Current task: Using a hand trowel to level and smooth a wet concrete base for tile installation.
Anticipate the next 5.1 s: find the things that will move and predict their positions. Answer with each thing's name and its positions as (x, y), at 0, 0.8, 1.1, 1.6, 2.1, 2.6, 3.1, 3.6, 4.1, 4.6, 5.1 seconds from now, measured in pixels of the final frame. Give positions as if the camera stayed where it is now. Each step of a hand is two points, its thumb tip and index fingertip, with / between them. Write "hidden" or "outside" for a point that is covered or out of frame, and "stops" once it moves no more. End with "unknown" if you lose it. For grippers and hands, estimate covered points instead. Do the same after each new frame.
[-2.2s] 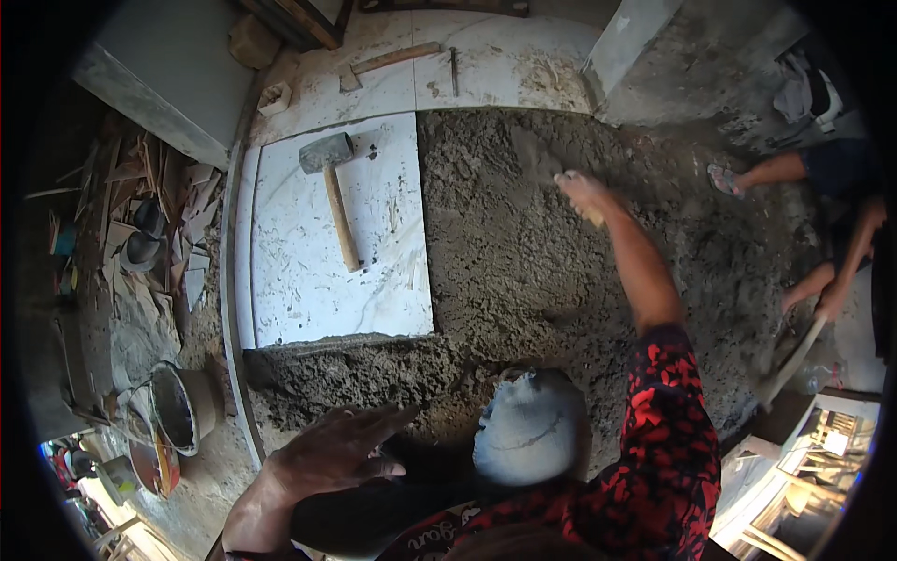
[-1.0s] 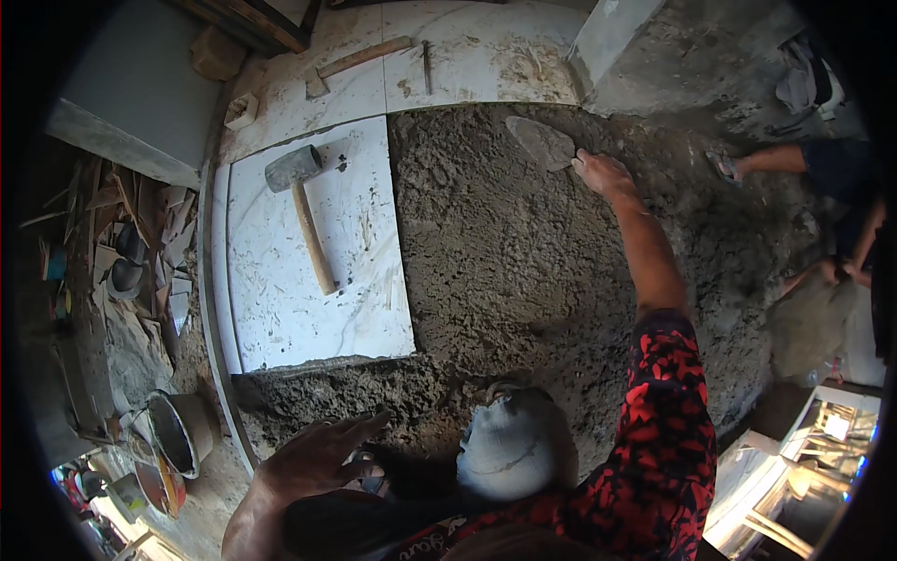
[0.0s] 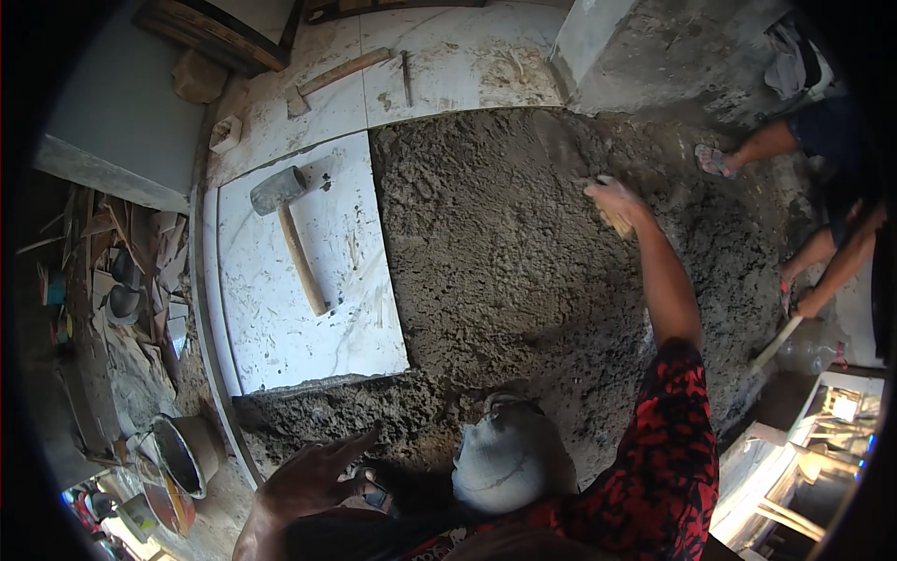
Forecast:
pointed metal hand trowel with wooden handle: (577, 168) (585, 152) (607, 163) (641, 219) (629, 249) (645, 246) (645, 291) (652, 284) (649, 309) (607, 271) (619, 296)
left hand: (375, 483)/(378, 429) (378, 477)/(382, 424) (373, 480)/(377, 427) (381, 490)/(388, 431) (378, 496)/(378, 436) (375, 494)/(377, 435) (386, 500)/(389, 440) (391, 498)/(396, 438) (388, 498)/(391, 436) (383, 498)/(386, 437) (376, 502)/(382, 444)
right hand: (593, 188)/(603, 180) (601, 182)/(600, 181) (620, 208)/(626, 199) (638, 269)/(650, 251) (631, 282)/(642, 260) (644, 298)/(652, 278) (623, 337)/(636, 317) (642, 330)/(655, 315) (650, 343)/(648, 337) (605, 315)/(611, 306) (621, 350)/(617, 325)

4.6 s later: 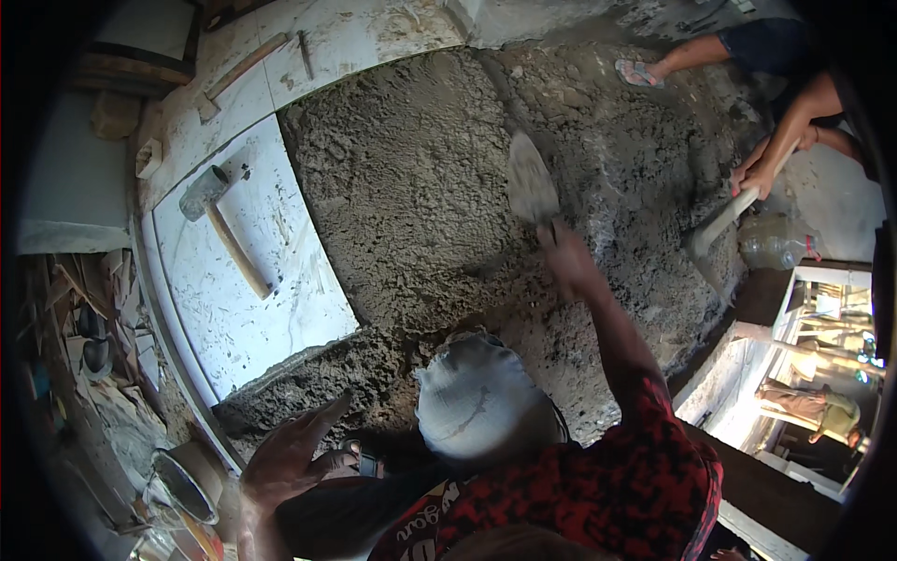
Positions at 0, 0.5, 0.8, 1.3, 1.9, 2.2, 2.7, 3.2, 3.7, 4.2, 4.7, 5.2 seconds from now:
pointed metal hand trowel with wooden handle: (533, 189) (553, 213) (557, 241) (503, 131) (464, 91) (446, 87) (496, 82) (430, 89) (406, 119) (420, 132) (598, 229) (662, 328)
left hand: (354, 460)/(342, 397) (350, 467)/(340, 405) (362, 479)/(350, 409) (358, 472)/(344, 403) (345, 447)/(337, 391) (342, 440)/(329, 386) (338, 479)/(321, 421) (347, 484)/(330, 418) (348, 466)/(336, 405) (345, 465)/(335, 403) (342, 447)/(332, 386) (319, 370)/(302, 320)
right hand: (541, 232)/(547, 223) (568, 265)/(558, 242) (549, 291)/(549, 274) (507, 146)/(502, 154) (463, 89)/(461, 101) (462, 103)/(470, 101) (496, 85)/(496, 98) (423, 88)/(426, 97) (410, 135)/(424, 137) (412, 140)/(422, 151) (592, 262)/(605, 249) (645, 339)/(643, 344)

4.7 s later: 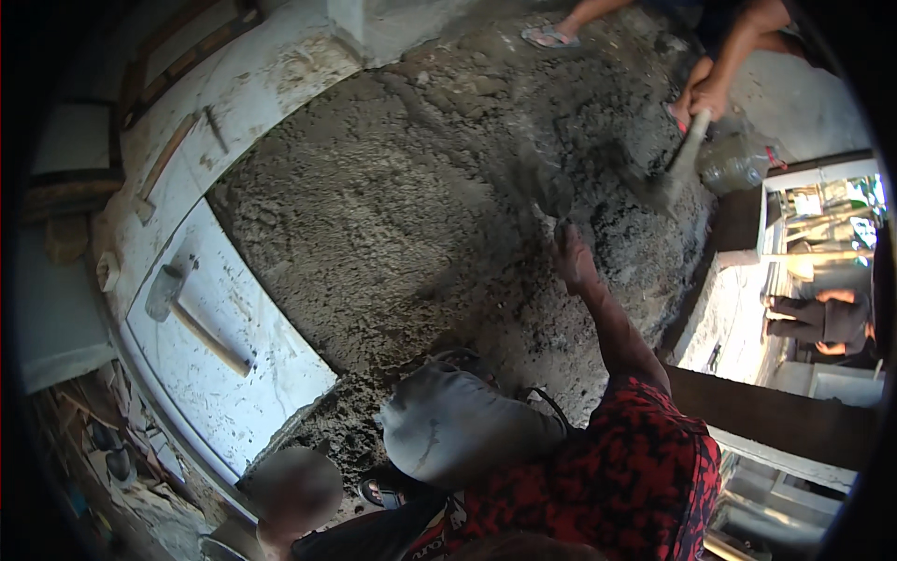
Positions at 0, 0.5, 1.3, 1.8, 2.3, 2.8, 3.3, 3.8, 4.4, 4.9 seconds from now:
pointed metal hand trowel with wooden handle: (542, 210) (640, 285) (507, 160) (557, 152) (611, 215) (626, 189) (559, 220) (574, 201) (453, 142) (475, 157)
left hand: (348, 498)/(323, 445) (309, 432)/(281, 389) (329, 399)/(306, 359) (315, 435)/(292, 389) (313, 423)/(285, 377) (304, 435)/(275, 391) (323, 416)/(301, 375) (323, 417)/(298, 376) (323, 424)/(298, 377) (319, 442)/(295, 399)
right hand: (546, 245)/(556, 228) (625, 301)/(625, 306) (511, 195)/(515, 192) (557, 190)/(566, 184) (600, 221)/(604, 212) (619, 216)/(617, 218) (560, 247)/(561, 244) (559, 251)/(568, 238) (469, 182)/(473, 170) (499, 171)/(494, 189)

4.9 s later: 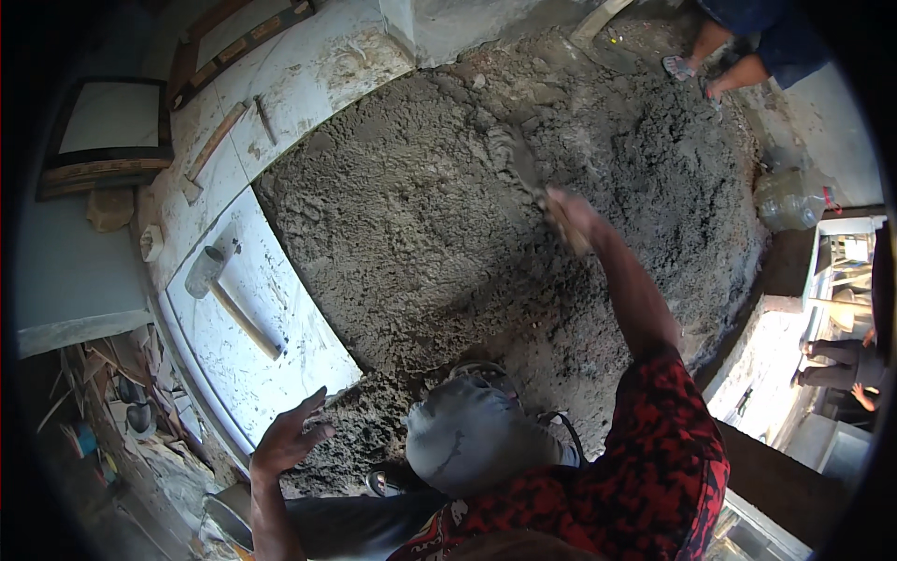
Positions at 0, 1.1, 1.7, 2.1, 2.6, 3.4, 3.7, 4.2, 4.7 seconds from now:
pointed metal hand trowel with wooden handle: (528, 171) (601, 187) (586, 249) (599, 260) (604, 232) (556, 241) (564, 253) (547, 244) (504, 123)
left hand: (334, 434)/(320, 390) (348, 449)/(332, 394) (354, 446)/(340, 395) (349, 449)/(338, 399) (348, 447)/(337, 399) (338, 458)/(325, 407) (346, 467)/(331, 410) (343, 465)/(327, 411) (342, 453)/(326, 405)
right hand: (551, 189)/(545, 206) (607, 234)/(619, 224) (604, 286)/(608, 274) (607, 291)/(613, 284) (602, 283)/(615, 271) (597, 263)/(596, 243) (570, 303)/(573, 296) (575, 270)/(575, 252) (522, 164)/(519, 139)

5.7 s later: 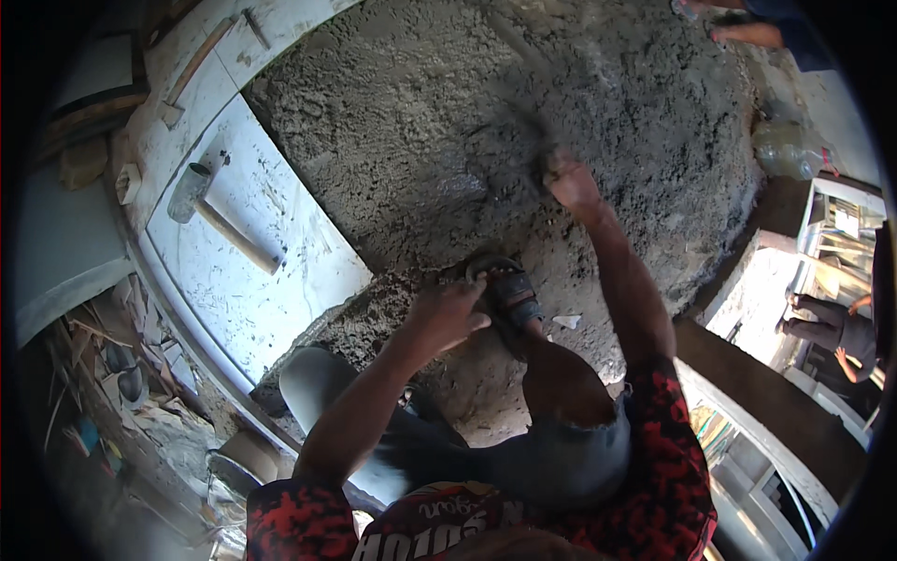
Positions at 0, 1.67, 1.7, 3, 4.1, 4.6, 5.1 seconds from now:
pointed metal hand trowel with wooden handle: (534, 135) (450, 214) (466, 211) (456, 266) (509, 203) (480, 229) (394, 177)
left hand: (484, 319)/(474, 277) (484, 358)/(474, 339) (487, 357)/(476, 338) (489, 362)/(479, 340) (482, 366)/(477, 340) (493, 364)/(487, 341) (488, 364)/(480, 343)
right hand: (542, 183)/(550, 156) (468, 270)/(469, 254) (469, 272)/(468, 258) (507, 268)/(505, 251) (552, 215)/(564, 205) (534, 239)/(538, 218) (445, 184)/(450, 161)

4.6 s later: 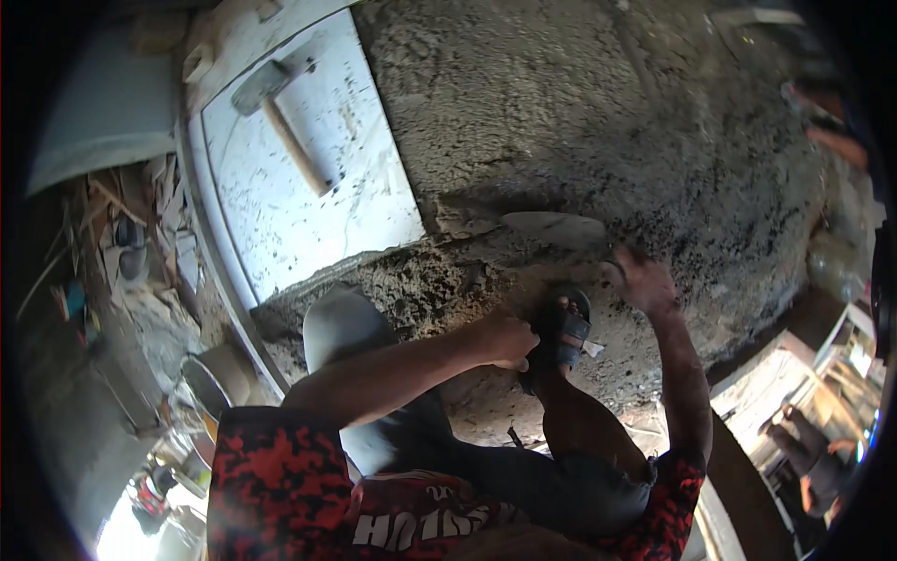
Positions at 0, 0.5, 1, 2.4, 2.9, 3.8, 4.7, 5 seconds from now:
pointed metal hand trowel with wooden handle: (563, 230) (501, 144) (490, 241) (497, 204) (473, 138) (473, 158) (496, 100) (504, 157)
left hand: (524, 367)/(526, 342) (520, 366)/(519, 342) (521, 376)/(522, 351) (517, 377)/(518, 349) (514, 374)/(513, 342) (515, 378)/(515, 345) (518, 379)/(521, 350) (517, 355)/(515, 328)
right hand: (611, 262)/(622, 244) (551, 172)/(562, 152) (534, 283)/(534, 267) (536, 189)/(549, 174) (509, 119)/(521, 108) (515, 146)/(535, 136) (541, 115)/(561, 107) (559, 184)/(574, 162)

